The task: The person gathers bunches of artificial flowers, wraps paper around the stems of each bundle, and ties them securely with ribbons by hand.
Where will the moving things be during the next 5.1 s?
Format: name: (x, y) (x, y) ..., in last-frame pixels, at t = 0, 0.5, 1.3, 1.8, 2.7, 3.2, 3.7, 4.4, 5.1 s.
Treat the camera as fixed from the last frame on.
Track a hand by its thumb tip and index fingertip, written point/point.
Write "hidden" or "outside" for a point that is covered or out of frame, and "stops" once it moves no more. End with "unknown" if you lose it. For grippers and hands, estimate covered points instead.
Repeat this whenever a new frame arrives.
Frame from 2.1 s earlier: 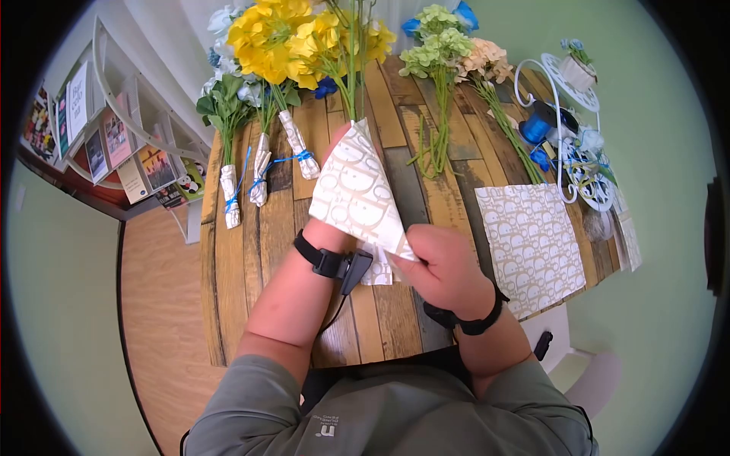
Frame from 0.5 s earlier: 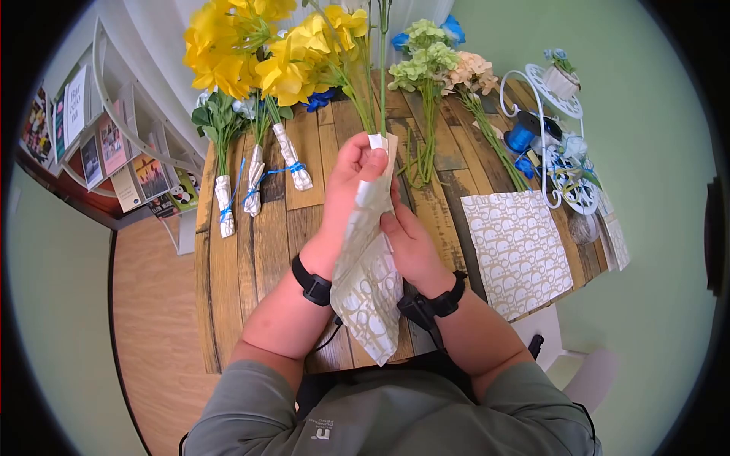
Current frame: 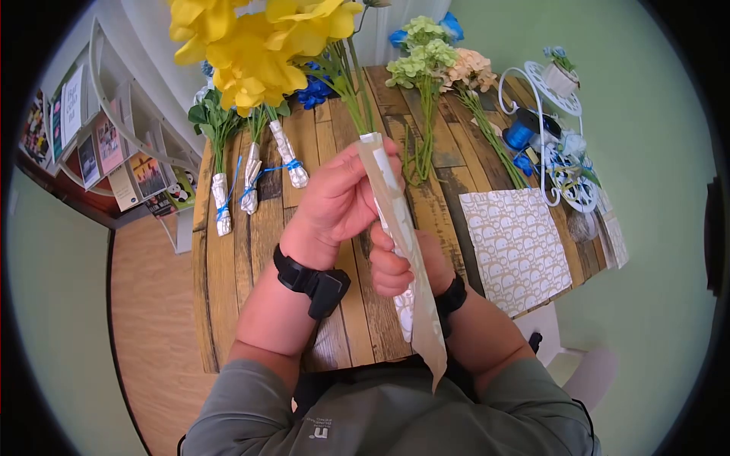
yellow flower bouquet: (336, 74) (354, 73) (348, 77) (332, 83) (359, 84) (374, 90) (342, 91) (391, 68) (346, 89)
patterned wrapping paper sheet: (401, 239) (353, 237) (355, 232) (377, 229) (400, 225) (390, 220) (375, 235) (399, 225) (400, 236)
left hand: (362, 152)/(393, 144) (369, 149)/(387, 136) (357, 145)/(377, 123) (350, 140)/(371, 131) (379, 151)/(383, 151) (380, 154)/(384, 151) (379, 150)/(386, 141) (389, 161)/(404, 157) (370, 161)/(403, 155)
right hand: (388, 224)/(375, 234) (372, 223)/(359, 206) (374, 223)/(361, 207) (385, 232)/(363, 241) (423, 208)/(426, 222) (414, 239)/(417, 252) (376, 219)/(370, 201) (402, 214)/(384, 236) (408, 217)/(393, 245)

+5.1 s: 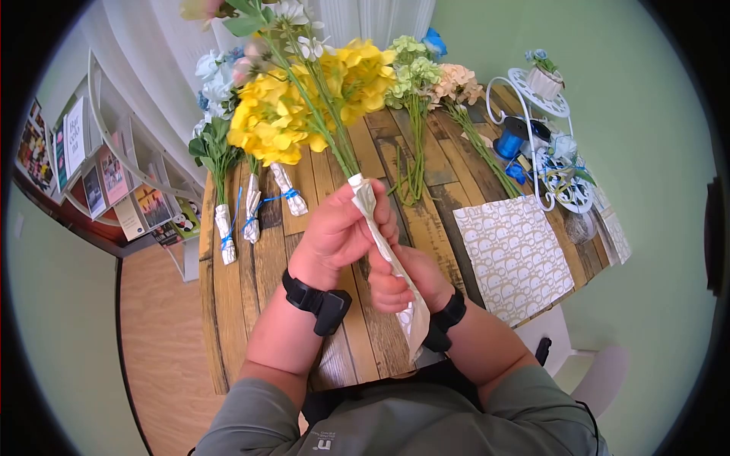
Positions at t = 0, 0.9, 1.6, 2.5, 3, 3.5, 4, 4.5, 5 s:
yellow flower bouquet: (328, 123) (303, 129) (351, 109) (321, 113) (303, 115) (292, 123) (303, 122) (237, 136) (296, 127)
patterned wrapping paper sheet: (390, 258) (377, 265) (376, 258) (362, 243) (353, 242) (344, 242) (340, 240) (324, 230) (350, 226)
left hand: (356, 189)/(387, 181) (351, 183)/(375, 184) (340, 174)/(370, 168) (339, 168)/(348, 142) (327, 160)/(334, 134) (324, 160)/(342, 164) (334, 168)/(349, 168) (282, 154)/(295, 152) (327, 164)/(349, 165)
right hand: (397, 239)/(384, 266) (394, 245)/(372, 275) (390, 247)/(381, 279) (367, 251)/(355, 266) (355, 263)/(348, 274) (353, 260)/(343, 270) (353, 267)/(353, 276) (361, 266)/(352, 234) (367, 249)/(365, 251)

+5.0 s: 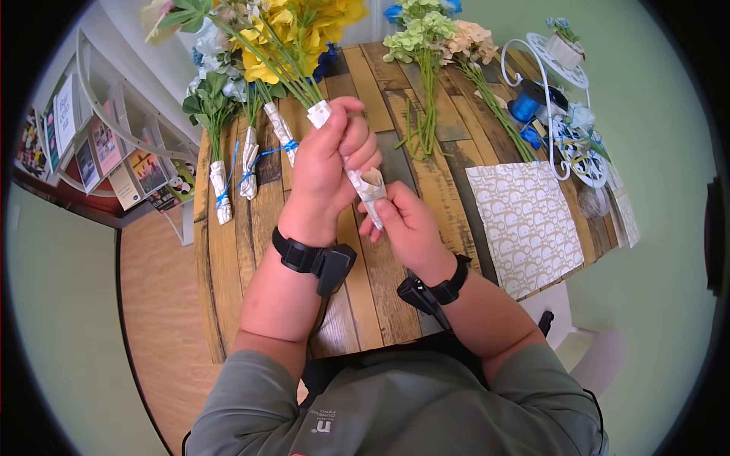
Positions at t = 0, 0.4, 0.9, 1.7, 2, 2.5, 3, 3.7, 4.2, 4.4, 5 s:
yellow flower bouquet: (297, 66) (324, 69) (369, 46) (370, 15) (368, 35) (351, 110) (357, 110) (362, 110) (366, 110) (369, 122) (352, 138)
patterned wrapping paper sheet: (357, 177) (369, 176) (397, 154) (380, 146) (360, 155) (364, 195) (363, 190) (369, 195) (373, 199) (375, 206) (394, 216)
blue ribbon piece: hidden hidden hidden hidden hidden hidden hidden (579, 140) (633, 114) (664, 101) (403, 259)
left hand: (332, 105)/(357, 107) (358, 117)/(395, 120) (432, 172)/(423, 129) (420, 149)/(414, 139) (388, 142)/(389, 152) (380, 181)/(379, 184) (381, 178)/(382, 180) unknown
right hand: (375, 203)/(372, 206) (382, 193)/(372, 203) (404, 177)/(388, 180) (390, 191)/(377, 202) (383, 201)/(372, 220) (405, 167)/(393, 185) (447, 207)/(430, 178) (602, 135)/(605, 143) (664, 94)/(662, 101) (672, 102)/(666, 110) (410, 262)/(412, 269)

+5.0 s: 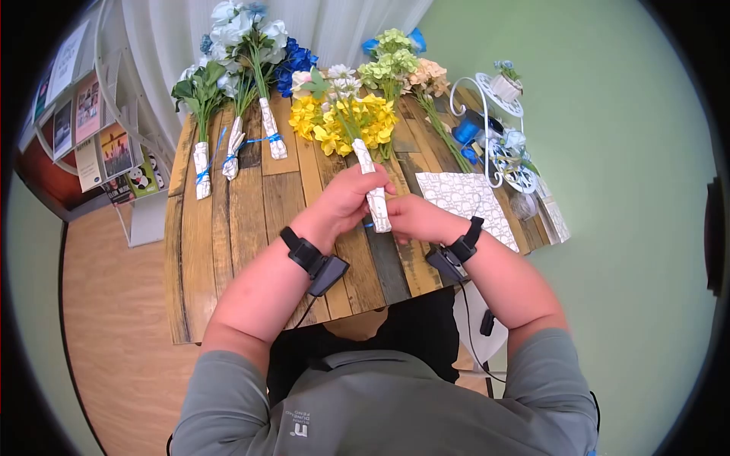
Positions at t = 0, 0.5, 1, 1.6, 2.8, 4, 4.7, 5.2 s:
yellow flower bouquet: (349, 123) (353, 132) (357, 140) (343, 134) (363, 114) (366, 121) (379, 120) (335, 128)
patterned wrapping paper sheet: (372, 185) (377, 194) (379, 201) (378, 187) (393, 189) (406, 204) (409, 206) (403, 199)
blue ribbon piece: (374, 223) (389, 213) (387, 217) (384, 214) (408, 215) (420, 237) (420, 237) (422, 229)
left hand: (385, 173)/(384, 175) (390, 186)/(386, 187) (391, 199)/(384, 214) (392, 183)/(387, 199) (415, 186)/(410, 201) (428, 204)/(425, 211) (430, 210)/(425, 219) (425, 198)/(423, 205)
right hand: (381, 225)/(381, 233) (386, 209)/(395, 219) (384, 216)/(396, 226) (376, 237)/(369, 228) (445, 202)/(437, 209) (420, 229)/(410, 227) (444, 221)/(437, 226) (428, 230)/(420, 232)

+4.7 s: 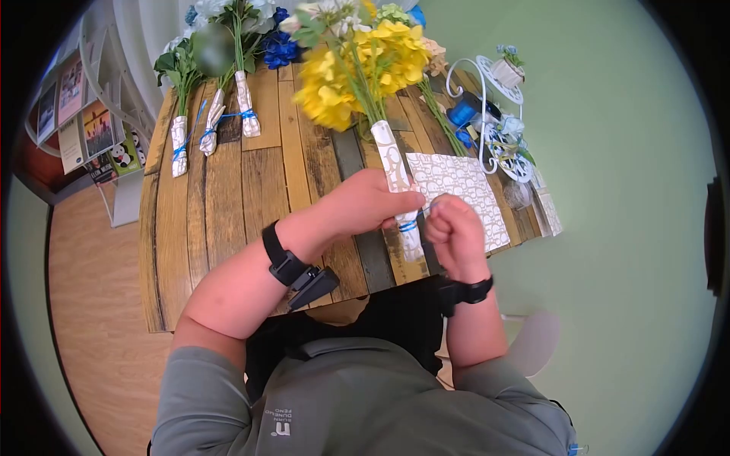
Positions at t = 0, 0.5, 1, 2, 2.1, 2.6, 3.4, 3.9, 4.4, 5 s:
yellow flower bouquet: (370, 93) (321, 100) (306, 103) (360, 94) (345, 92) (335, 100) (322, 97) stops
patterned wrapping paper sheet: (398, 188) (392, 180) (393, 181) (352, 176) (336, 170) (327, 166) (315, 158) stops
blue ribbon piece: (408, 225) (411, 215) (413, 214) (347, 202) (329, 193) (327, 182) (328, 181) (316, 170) (305, 174) (304, 177)
left hand: (421, 195)/(416, 205) (416, 181)/(413, 189) (417, 186)/(410, 198) (362, 190)/(347, 191) (344, 184)/(329, 184) (330, 171)/(321, 164) (326, 183)/(316, 170) (319, 172)/(311, 169) stops
right hand: (435, 207)/(428, 213) (417, 216)/(409, 218) (381, 245)/(374, 245) (388, 173)/(388, 183) (359, 166)/(359, 177) (338, 159)/(335, 169) (330, 152)/(327, 158) (331, 152)/(328, 158) (343, 139)/(334, 142) (315, 168)/(312, 165)

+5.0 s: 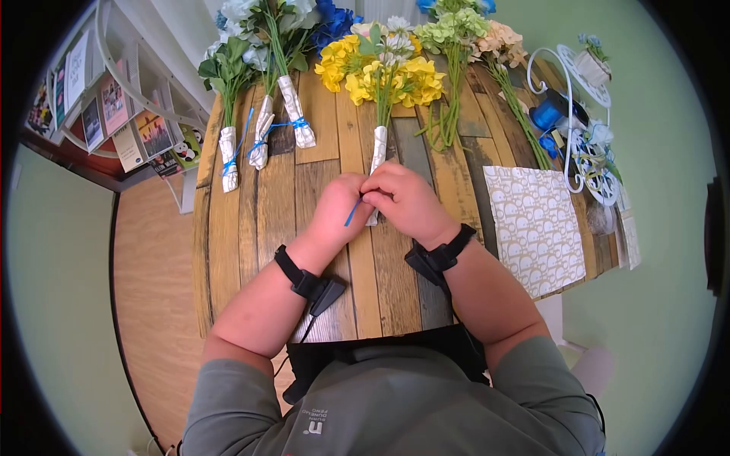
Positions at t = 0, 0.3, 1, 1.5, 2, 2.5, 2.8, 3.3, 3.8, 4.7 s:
blue ribbon piece: (359, 203) (366, 196) (372, 194) (363, 195) (362, 193) (370, 198) (368, 201) (371, 210) (370, 194) (369, 202)
left hand: (377, 198)/(375, 190) (375, 196)/(374, 189) (362, 198)/(359, 161) (347, 180)/(339, 137) (356, 180)/(363, 169) (373, 195)/(373, 185) (375, 198)/(371, 195) (371, 206)/(373, 206) (360, 192)/(353, 190) (362, 196)/(363, 194)
right hand: (370, 196)/(367, 191) (372, 192)/(371, 188) (370, 172)/(371, 176) (360, 190)/(359, 192) (367, 178)/(364, 186) (371, 187)/(366, 182) (370, 187)/(370, 186) (372, 195)/(369, 198) (370, 195)/(368, 190) (373, 192)/(368, 189)

